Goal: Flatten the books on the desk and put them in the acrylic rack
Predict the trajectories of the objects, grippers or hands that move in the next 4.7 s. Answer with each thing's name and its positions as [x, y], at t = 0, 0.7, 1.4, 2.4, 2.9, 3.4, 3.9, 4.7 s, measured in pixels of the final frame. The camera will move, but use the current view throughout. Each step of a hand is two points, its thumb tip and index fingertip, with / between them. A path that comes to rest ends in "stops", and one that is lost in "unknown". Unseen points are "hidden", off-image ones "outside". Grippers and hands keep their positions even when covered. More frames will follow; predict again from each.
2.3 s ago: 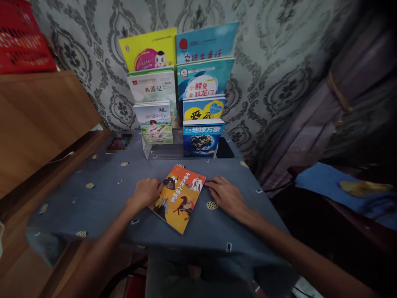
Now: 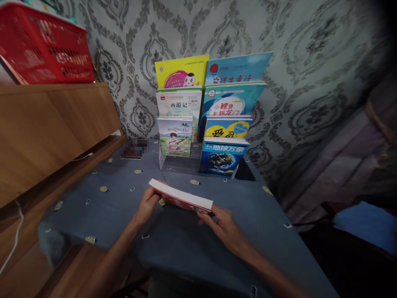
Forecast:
orange illustrated paperback book: [181, 198] [174, 174] [170, 150] [175, 152] stops
right hand: [199, 210]/[199, 217] [188, 178]/[181, 167] [185, 158]/[183, 154] [186, 160]/[192, 150] [184, 161]/[188, 150] [185, 160]/[189, 149] [194, 169]/[190, 158] [233, 170]/[243, 158]

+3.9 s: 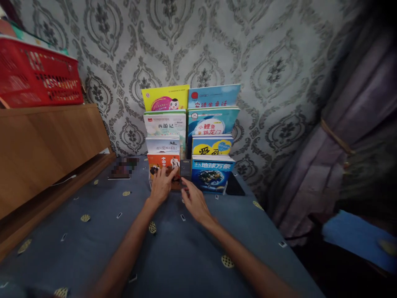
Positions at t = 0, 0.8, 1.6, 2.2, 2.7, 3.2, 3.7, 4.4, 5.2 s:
left hand: [170, 177]/[177, 168] [190, 177]/[188, 174] [194, 176]/[192, 176] [193, 177]/[191, 175] [193, 176]/[192, 175] [192, 179]/[191, 173] [173, 179]/[175, 177] [161, 180]/[166, 172] [130, 175]/[126, 174]
right hand: [184, 189]/[179, 177] [222, 187]/[230, 174] [221, 178]/[226, 168] [221, 179]/[225, 168] [222, 179]/[225, 168] [223, 179]/[227, 167] [228, 179]/[232, 169] [169, 184]/[167, 171] [172, 188]/[170, 173]

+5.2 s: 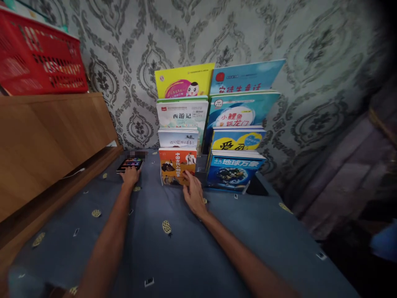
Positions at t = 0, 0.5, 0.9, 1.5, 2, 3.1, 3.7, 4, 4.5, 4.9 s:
black animal book with lion cover: [131, 165] [131, 163] [134, 174] [135, 183] [138, 198] [196, 249] [284, 277] [281, 273] [278, 258] [267, 244]
left hand: [139, 170]/[135, 169] [139, 172]/[137, 168] [136, 165]/[134, 167] [138, 182]/[136, 175] [139, 199]/[139, 188] [191, 248]/[188, 225] [231, 238]/[236, 235] [232, 231]/[237, 221] [231, 233]/[236, 220] [234, 233]/[233, 217]
right hand: [185, 186]/[184, 170] [186, 186]/[183, 172] [186, 186]/[183, 172] [186, 187]/[182, 172] [185, 187]/[181, 173] [221, 211]/[210, 198] [234, 230]/[219, 216] [246, 235]/[238, 218] [261, 239]/[251, 220] [262, 238]/[251, 219]

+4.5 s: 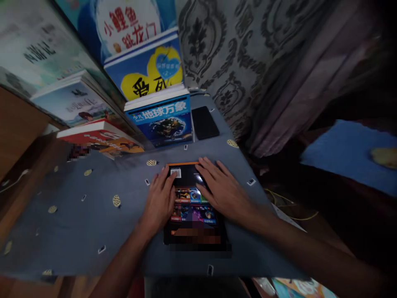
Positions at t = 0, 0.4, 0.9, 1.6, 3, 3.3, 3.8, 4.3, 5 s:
black animal book with lion cover: [193, 204] [190, 201] [192, 201] [190, 204] [189, 206] [187, 209] [187, 214] [190, 197] [193, 205]
right hand: [198, 183]/[194, 167] [199, 182]/[192, 166] [198, 181]/[194, 167] [172, 225]/[169, 202] [208, 244]/[199, 222] [208, 245]/[200, 223] [204, 243]/[196, 223] [191, 187]/[181, 176] [202, 181]/[194, 167]

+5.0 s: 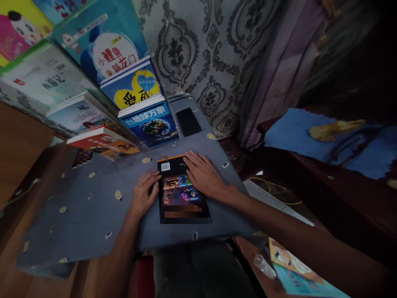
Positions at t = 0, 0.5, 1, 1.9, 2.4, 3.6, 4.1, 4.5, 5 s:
black animal book with lion cover: [182, 188] [178, 187] [176, 191] [178, 208] [176, 210] [165, 184] [177, 188] [176, 190] [180, 188]
left hand: [157, 181]/[163, 177] [158, 183]/[163, 179] [161, 188]/[162, 180] [172, 240]/[170, 217] [170, 240]/[170, 222] [141, 189]/[137, 170] [157, 185]/[158, 172] [156, 181]/[157, 174] [157, 181]/[159, 173]
right hand: [188, 168]/[181, 158] [179, 214]/[167, 202] [202, 235]/[188, 217] [207, 242]/[195, 227] [208, 243]/[196, 234] [185, 198]/[189, 199] [191, 190]/[193, 181] [180, 184]/[177, 177] [185, 165]/[175, 159]

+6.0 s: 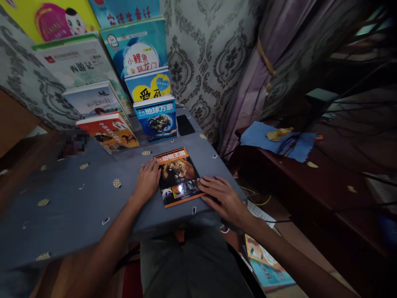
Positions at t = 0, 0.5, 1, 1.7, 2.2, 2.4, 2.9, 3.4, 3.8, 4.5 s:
black animal book with lion cover: [179, 176] [179, 176] [179, 176] [161, 180] [160, 176] [161, 176] [161, 176] [162, 177] [159, 177] [159, 175]
left hand: [159, 169]/[161, 162] [160, 169]/[160, 162] [160, 169]/[160, 162] [173, 170]/[168, 163] [178, 179]/[173, 176] [177, 176]/[173, 178] [178, 177]/[173, 178] [160, 196]/[164, 185] [157, 205]/[163, 190] [154, 197]/[162, 193]
right hand: [203, 195]/[196, 187] [184, 214]/[173, 211] [203, 195]/[200, 201] [188, 170]/[181, 168] [191, 151]/[185, 148] [193, 150]/[186, 146] [193, 151]/[185, 148] [186, 161]/[182, 162] [178, 162]/[171, 157] [177, 166]/[170, 164]

